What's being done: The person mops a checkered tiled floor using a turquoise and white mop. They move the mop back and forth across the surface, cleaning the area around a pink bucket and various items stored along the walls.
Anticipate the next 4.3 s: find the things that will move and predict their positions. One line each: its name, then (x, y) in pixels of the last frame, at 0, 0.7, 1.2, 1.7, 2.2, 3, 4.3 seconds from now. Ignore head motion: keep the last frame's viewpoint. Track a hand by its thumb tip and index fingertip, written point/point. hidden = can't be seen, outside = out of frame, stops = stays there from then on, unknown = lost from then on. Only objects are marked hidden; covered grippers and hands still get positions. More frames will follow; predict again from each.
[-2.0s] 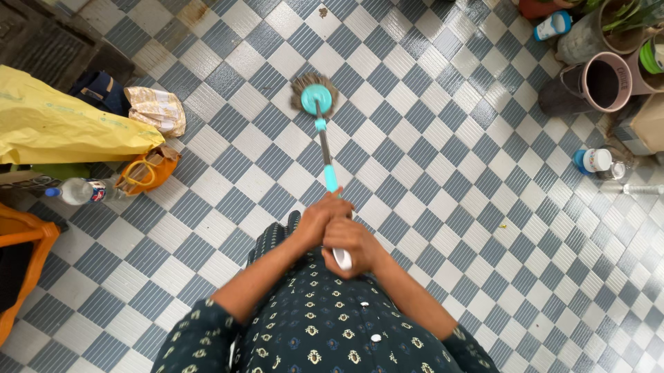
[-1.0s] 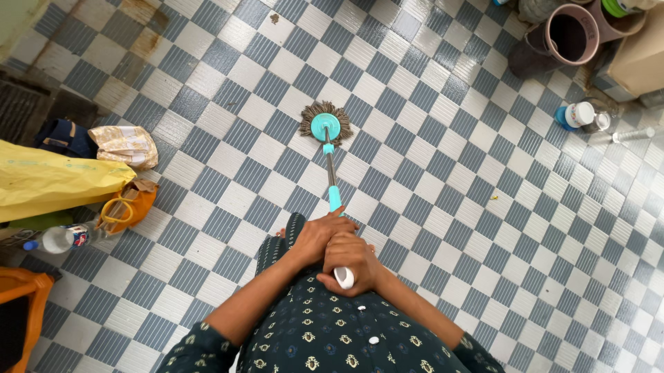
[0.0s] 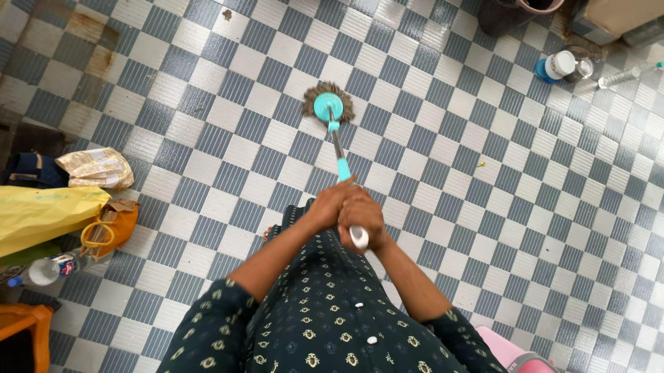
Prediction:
turquoise and white spin mop: (338, 148) (373, 171) (391, 132) (423, 181) (431, 157) (462, 164) (521, 226)
left hand: (356, 200)/(365, 197) (379, 233)/(385, 227) (388, 195)/(396, 189) (409, 239)/(420, 233) (411, 219)/(415, 216) (430, 217)/(436, 215) (474, 276)/(482, 277)
right hand: (341, 225)/(345, 228) (368, 266)/(374, 265) (381, 214)/(388, 216) (403, 265)/(415, 265) (399, 236)/(408, 241) (422, 228)/(427, 232) (490, 285)/(497, 291)

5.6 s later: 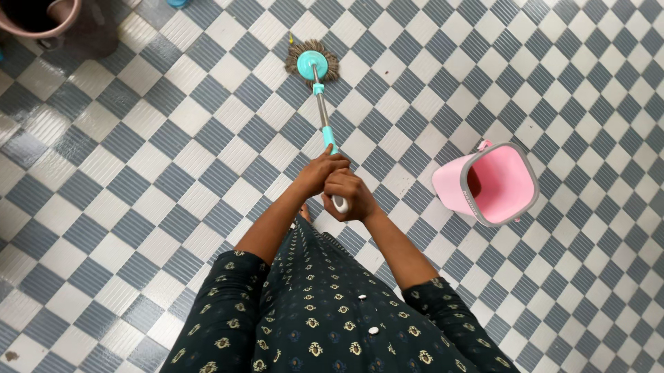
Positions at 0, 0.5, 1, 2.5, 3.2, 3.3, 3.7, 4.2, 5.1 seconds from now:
turquoise and white spin mop: (323, 116) (350, 154) (365, 107) (463, 128) (496, 153) (497, 146) (474, 123) (450, 144) (396, 143)
left hand: (342, 174)/(348, 170) (361, 217)/(370, 212) (363, 172)/(364, 171) (453, 181)/(459, 177) (485, 220)/(495, 211) (488, 205)/(499, 198) (456, 185)/(462, 182) (467, 201)/(473, 195) (428, 198)/(436, 190)
right hand: (325, 196)/(329, 196) (341, 244)/(349, 242) (341, 190)/(348, 191) (464, 191)/(466, 193) (500, 231)/(508, 231) (503, 211)/(510, 216) (464, 203)/(470, 200) (494, 226)/(504, 227) (442, 229)/(451, 227)

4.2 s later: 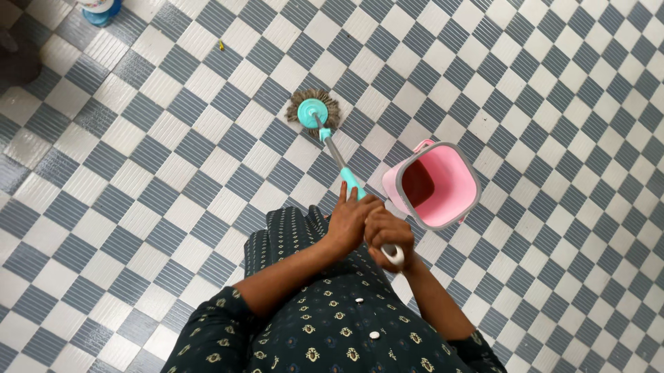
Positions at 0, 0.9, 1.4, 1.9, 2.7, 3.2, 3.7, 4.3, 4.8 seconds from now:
turquoise and white spin mop: (338, 159) (285, 161) (253, 143) (234, 188) (202, 243) (166, 199) (179, 251) (171, 258) (173, 273)
left hand: (374, 215)/(380, 207) (335, 213)/(342, 205) (307, 189)/(308, 183) (302, 225)/(312, 211) (276, 274)/(281, 265) (242, 224)/(237, 213) (265, 269)/(260, 257) (250, 253)/(247, 243) (243, 250)/(238, 246)
right hand: (370, 248)/(380, 249) (323, 253)/(331, 251) (283, 227)/(289, 227) (278, 269)/(285, 269) (261, 323)/(267, 320) (211, 269)/(214, 269) (241, 321)/(247, 320) (229, 327)/(235, 325) (235, 299)/(239, 300)

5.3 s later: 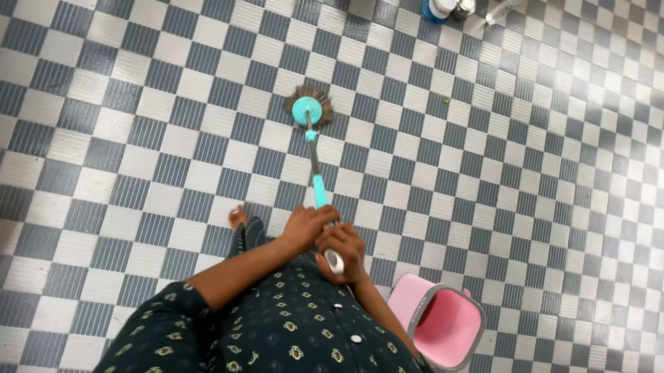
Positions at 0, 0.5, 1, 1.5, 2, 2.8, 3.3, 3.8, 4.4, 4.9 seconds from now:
turquoise and white spin mop: (314, 164) (283, 125) (243, 171) (237, 119) (214, 164) (172, 165) (151, 131) (125, 176) (96, 166) (55, 177)
left hand: (328, 230)/(334, 220) (306, 180)/(308, 176) (288, 234)/(292, 222) (282, 171)/(285, 167) (272, 216)/(274, 208) (239, 211)/(241, 207) (216, 178)/(218, 174) (206, 208)/(203, 207) (181, 195)/(184, 191) (146, 182)/(146, 186)
right hand: (319, 254)/(322, 252) (291, 203)/(293, 200) (269, 262)/(273, 260) (265, 196)/(266, 193) (253, 242)/(257, 242) (228, 253)/(231, 248) (200, 215)/(198, 211) (197, 250)/(196, 248) (173, 232)/(166, 229) (142, 220)/(136, 219)

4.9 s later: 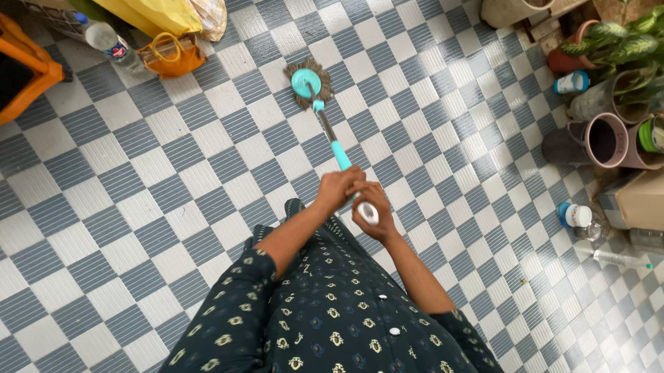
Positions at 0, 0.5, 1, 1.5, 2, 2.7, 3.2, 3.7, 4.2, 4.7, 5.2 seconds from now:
turquoise and white spin mop: (329, 132) (306, 156) (295, 106) (324, 138) (344, 114) (376, 73) (396, 78) (383, 15) outside (396, 5) (416, 10)
left hand: (363, 180)/(359, 182) (348, 211)/(352, 208) (326, 161)/(327, 155) (350, 201)/(358, 186) (366, 178)/(373, 154) (388, 132)/(391, 123) (403, 143)/(407, 134) (388, 84)/(392, 78) (395, 42)/(398, 37) (382, 79)/(388, 75) (400, 77)/(405, 78)
right hand: (354, 209)/(355, 208) (349, 246)/(346, 240) (325, 186)/(323, 181) (343, 221)/(346, 219) (358, 189)/(362, 192) (391, 140)/(398, 140) (415, 149)/(423, 147) (390, 74)/(396, 75) (394, 18)/(397, 20) (375, 64)/(384, 64) (396, 58)/(400, 58)

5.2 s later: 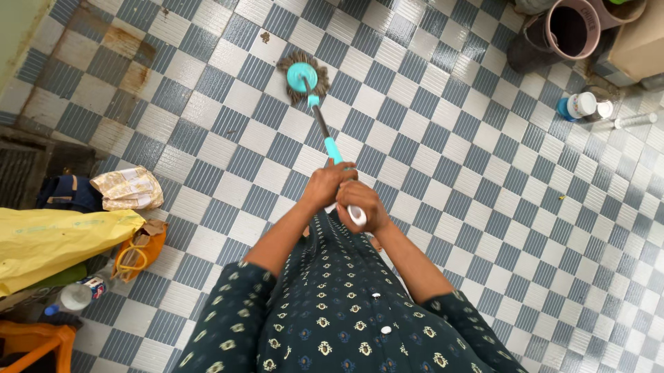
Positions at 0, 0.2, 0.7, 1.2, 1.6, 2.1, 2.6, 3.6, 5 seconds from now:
turquoise and white spin mop: (323, 126) (328, 114) (346, 157) (356, 125) (372, 148) (388, 142) (410, 122) (440, 132) (470, 162)
left hand: (348, 181)/(353, 177) (348, 170)/(352, 165) (358, 216)/(365, 210) (359, 188)/(364, 182) (373, 207)/(380, 199) (374, 211)/(393, 189) (402, 180)/(411, 166) (419, 185)/(429, 162) (435, 229)/(454, 219)
right hand: (339, 206)/(343, 207) (334, 194)/(339, 194) (345, 244)/(353, 242) (345, 209)/(352, 210) (364, 232)/(371, 231) (375, 232)/(384, 234) (397, 191)/(404, 192) (416, 195)/(425, 198) (444, 239)/(450, 241)

